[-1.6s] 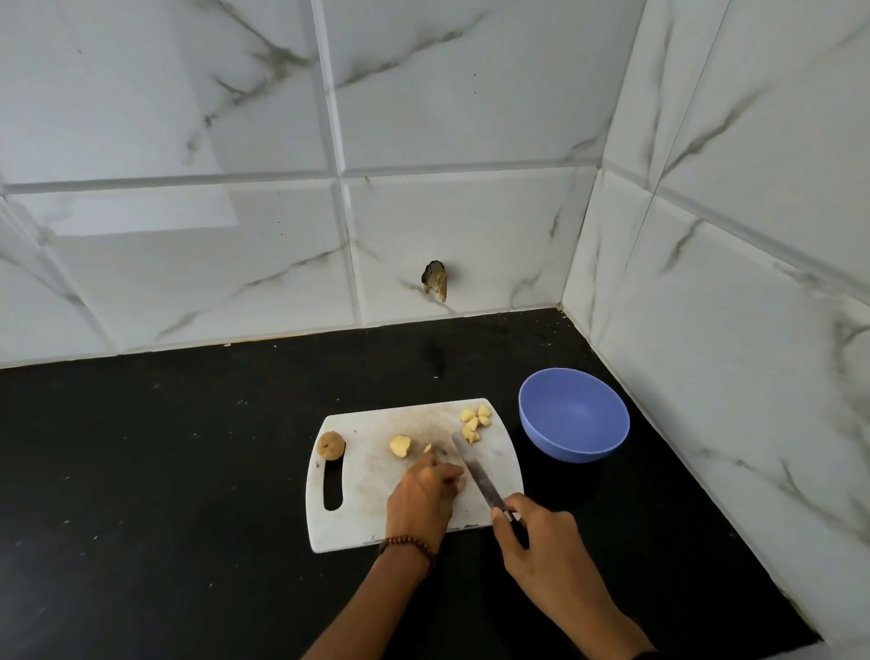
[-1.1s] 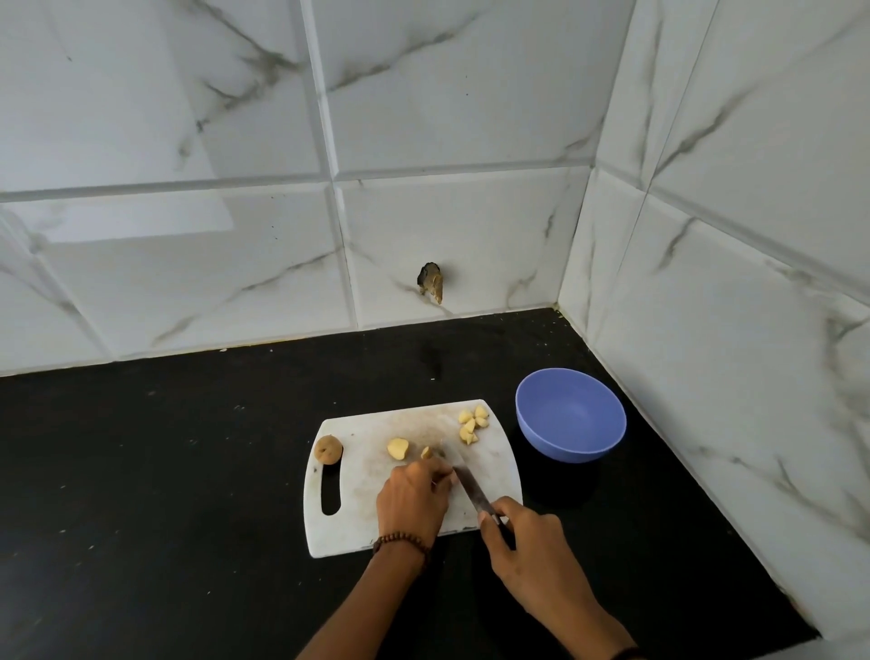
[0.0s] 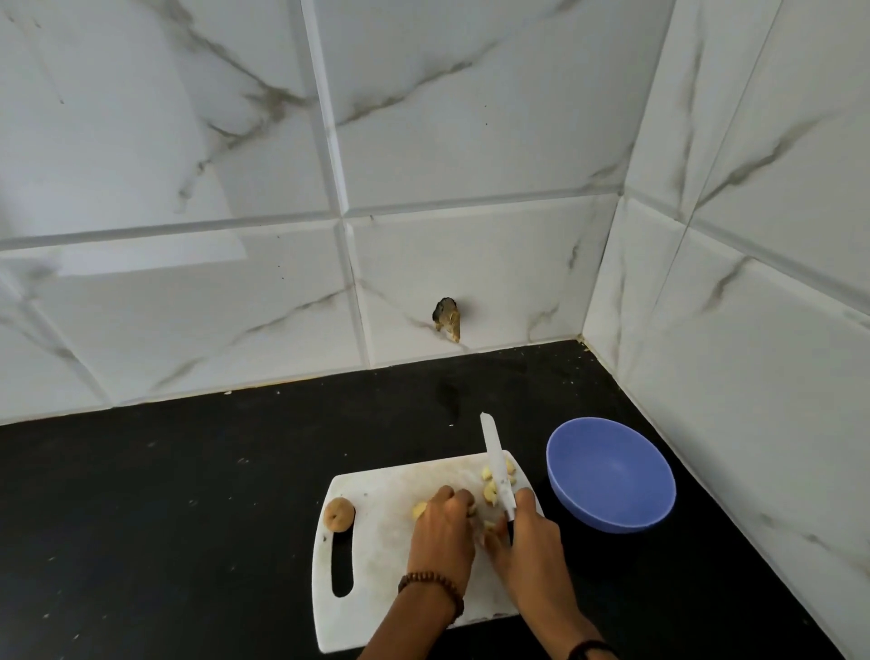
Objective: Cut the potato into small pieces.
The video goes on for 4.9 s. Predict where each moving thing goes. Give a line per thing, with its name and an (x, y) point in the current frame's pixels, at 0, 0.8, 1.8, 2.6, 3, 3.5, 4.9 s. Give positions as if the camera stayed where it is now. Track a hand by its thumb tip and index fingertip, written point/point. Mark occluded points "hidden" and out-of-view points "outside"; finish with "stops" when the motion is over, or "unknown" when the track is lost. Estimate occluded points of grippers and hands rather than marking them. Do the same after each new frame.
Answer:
kitchen knife with black handle: (499, 472) (470, 476) (460, 549) (455, 547) (457, 540) (462, 546) (473, 502)
large cut potato chunk: (420, 510) (424, 519) (441, 538) (441, 542) (447, 538) stops
left hand: (466, 506)/(474, 496) (442, 515)/(433, 485) (448, 545)/(442, 524) (449, 551)/(441, 527) (452, 547)/(453, 530) (449, 539)/(445, 519) (454, 542)/(447, 519)
right hand: (483, 520)/(506, 488) (458, 512)/(477, 481) (468, 569)/(471, 577) (464, 579)/(462, 563) (472, 586)/(471, 542) (476, 571)/(467, 550) (469, 524)/(474, 528)

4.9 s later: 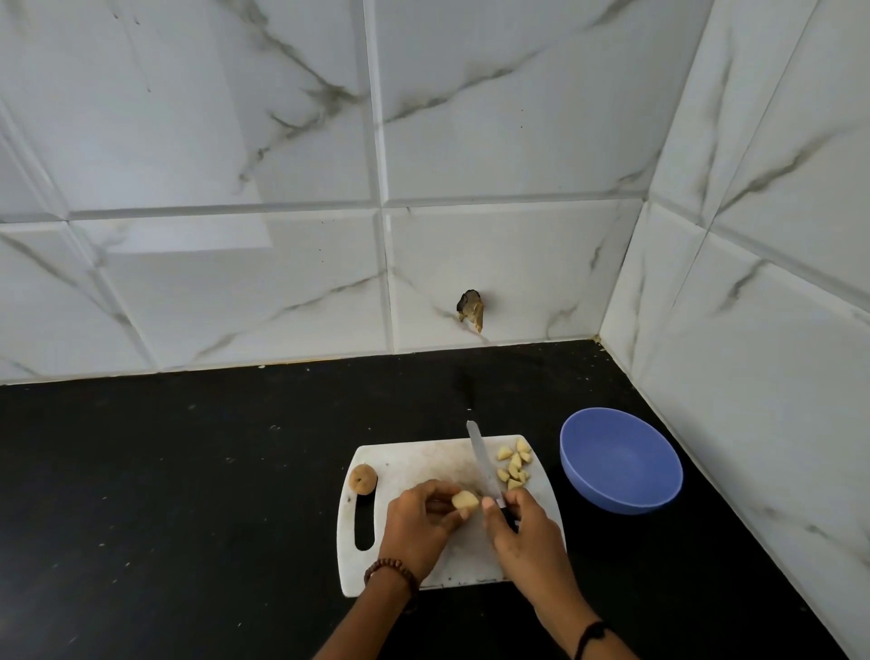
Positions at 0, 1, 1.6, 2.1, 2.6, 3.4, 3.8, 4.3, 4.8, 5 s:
kitchen knife with black handle: (489, 474) (478, 497) (475, 497) (474, 498) (465, 491) (482, 526) (506, 546) (521, 545) (494, 516) (489, 515)
large cut potato chunk: (465, 501) (458, 493) (458, 493) (458, 494) (458, 494) (460, 496) (461, 494) (455, 514) stops
left hand: (470, 509)/(464, 489) (466, 500)/(458, 480) (466, 500)/(460, 479) (462, 501)/(457, 480) (461, 502)/(459, 483) (462, 500)/(458, 488) (460, 497)/(453, 481) (466, 521)/(456, 504) (466, 533)/(452, 512) (459, 535)/(455, 511)
right hand: (485, 492)/(489, 498) (491, 514)/(482, 525) (487, 512)/(479, 520) (486, 511)/(480, 518) (472, 507)/(471, 520) (499, 562)/(496, 534) (527, 575)/(528, 578) (537, 566)/(541, 589) (506, 537)/(501, 550) (498, 536)/(493, 551)

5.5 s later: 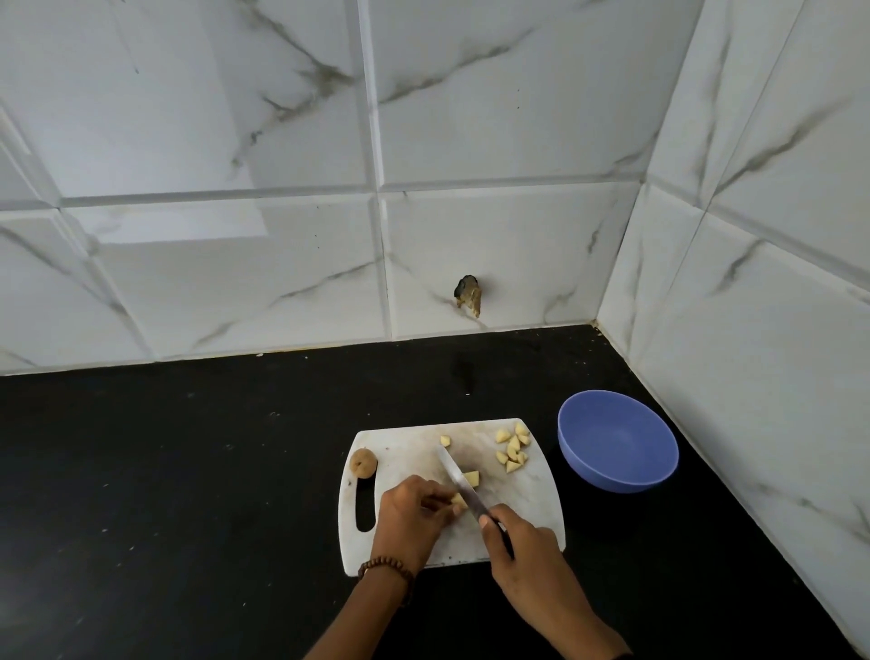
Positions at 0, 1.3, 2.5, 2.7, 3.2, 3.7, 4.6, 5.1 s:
kitchen knife with black handle: (472, 498) (462, 494) (521, 533) (503, 518) (481, 467) (467, 448) (517, 425) (493, 437)
left hand: (461, 507)/(457, 491) (463, 500)/(462, 492) (455, 502)/(453, 486) (457, 504)/(456, 483) (461, 510)/(457, 483) (463, 493)/(461, 481) (508, 471)/(515, 462) (490, 475)/(491, 461)
right hand: (480, 514)/(474, 526) (478, 532)/(480, 482) (542, 557)/(544, 568) (522, 540)/(525, 555) (478, 510)/(487, 487) (463, 494)/(472, 472) (512, 461)/(520, 449) (495, 469)/(502, 454)

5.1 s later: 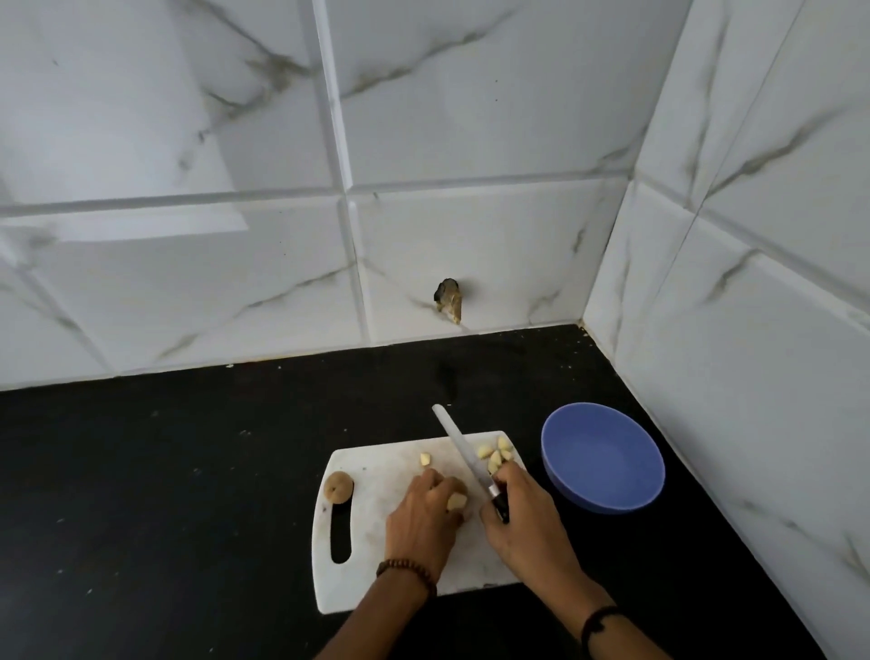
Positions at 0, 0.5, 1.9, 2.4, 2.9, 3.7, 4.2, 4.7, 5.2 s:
kitchen knife with black handle: (473, 461) (442, 500) (433, 503) (433, 506) (435, 512) (460, 551) (464, 556) (473, 563) (471, 542)
yellow potato wedge: (457, 502) (428, 511) (428, 512) (426, 514) (429, 512) (435, 507) (434, 512) (437, 499) (430, 496)
left hand: (470, 500)/(471, 484) (434, 519)/(432, 497) (433, 520)/(430, 509) (431, 518)/(433, 519) (424, 514)/(433, 508) (427, 514)/(433, 510) (429, 513)/(432, 504) (428, 510)/(428, 500) (433, 493)/(430, 474)
right hand: (475, 495)/(482, 480) (444, 516)/(446, 521) (444, 529)/(453, 495) (443, 533)/(450, 494) (447, 558)/(455, 505) (479, 590)/(481, 550) (482, 599)/(486, 581) (487, 599)/(491, 589) (478, 562)/(484, 561)

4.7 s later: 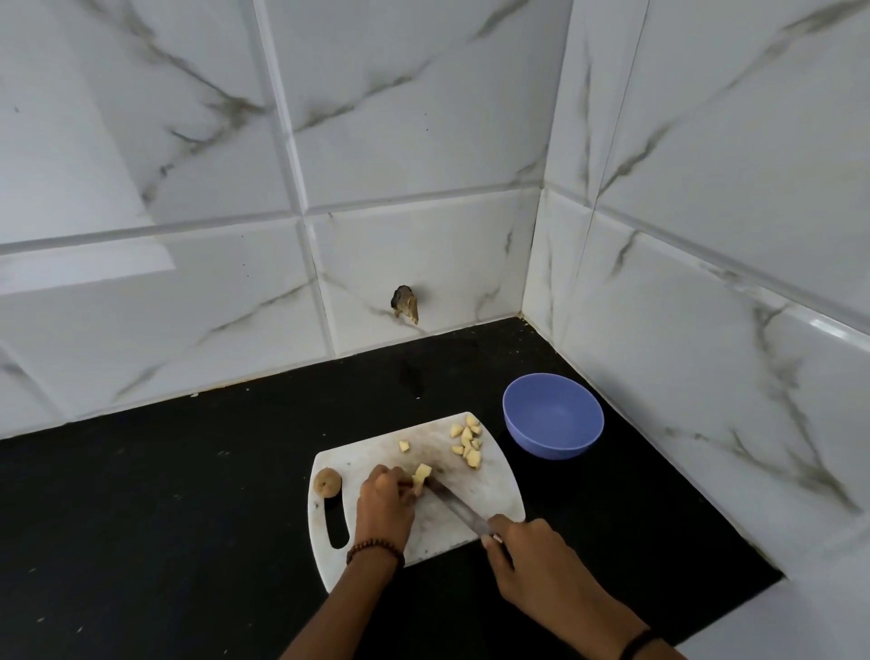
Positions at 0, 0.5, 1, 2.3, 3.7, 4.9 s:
kitchen knife with black handle: (462, 510) (458, 496) (444, 447) (445, 432) (458, 461) (481, 487)
yellow potato wedge: (421, 475) (415, 474) (418, 475) (441, 467) stops
left hand: (414, 484)/(413, 476) (417, 469)/(412, 454) (422, 472)/(417, 465) (450, 467)/(454, 460) (457, 468)/(458, 464) (455, 464)/(455, 467)
right hand: (479, 534)/(481, 530) (467, 510)/(471, 510) (445, 477)/(451, 463) (448, 467)/(451, 443) (465, 483)/(466, 460) (492, 512)/(492, 513)

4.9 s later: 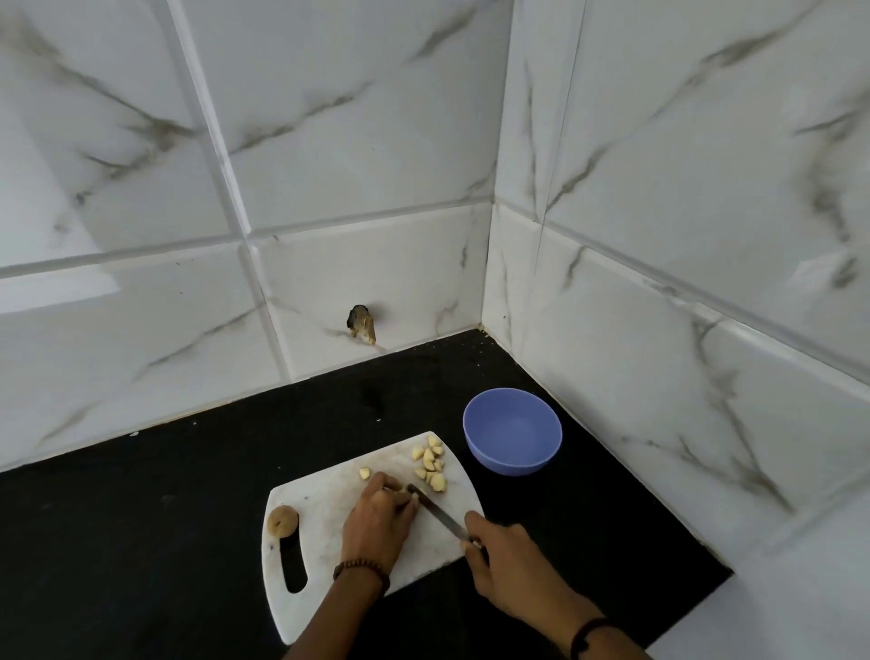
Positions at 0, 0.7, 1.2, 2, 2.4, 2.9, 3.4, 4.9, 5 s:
kitchen knife with black handle: (444, 518) (465, 534) (424, 479) (407, 448) (380, 447) (400, 452) (339, 482) (364, 510) (363, 510)
small whole brown potato: (283, 521) (283, 521) (283, 521) (283, 521) (283, 521) (283, 521) hidden (350, 522) (350, 522)
left hand: (419, 494)/(419, 497) (417, 498)/(413, 500) (412, 507)/(406, 488) (391, 473)/(398, 464) (368, 475)/(374, 459) (408, 486)/(417, 475) (321, 506)/(325, 481) (359, 522)/(361, 504) (357, 523)/(358, 505)
right hand: (457, 544)/(456, 545) (486, 553)/(497, 564) (429, 521)/(434, 497) (409, 482)/(414, 451) (379, 480)/(388, 461) (402, 481)/(404, 466) (342, 507)/(345, 497) (369, 529)/(378, 535) (367, 528)/(373, 530)

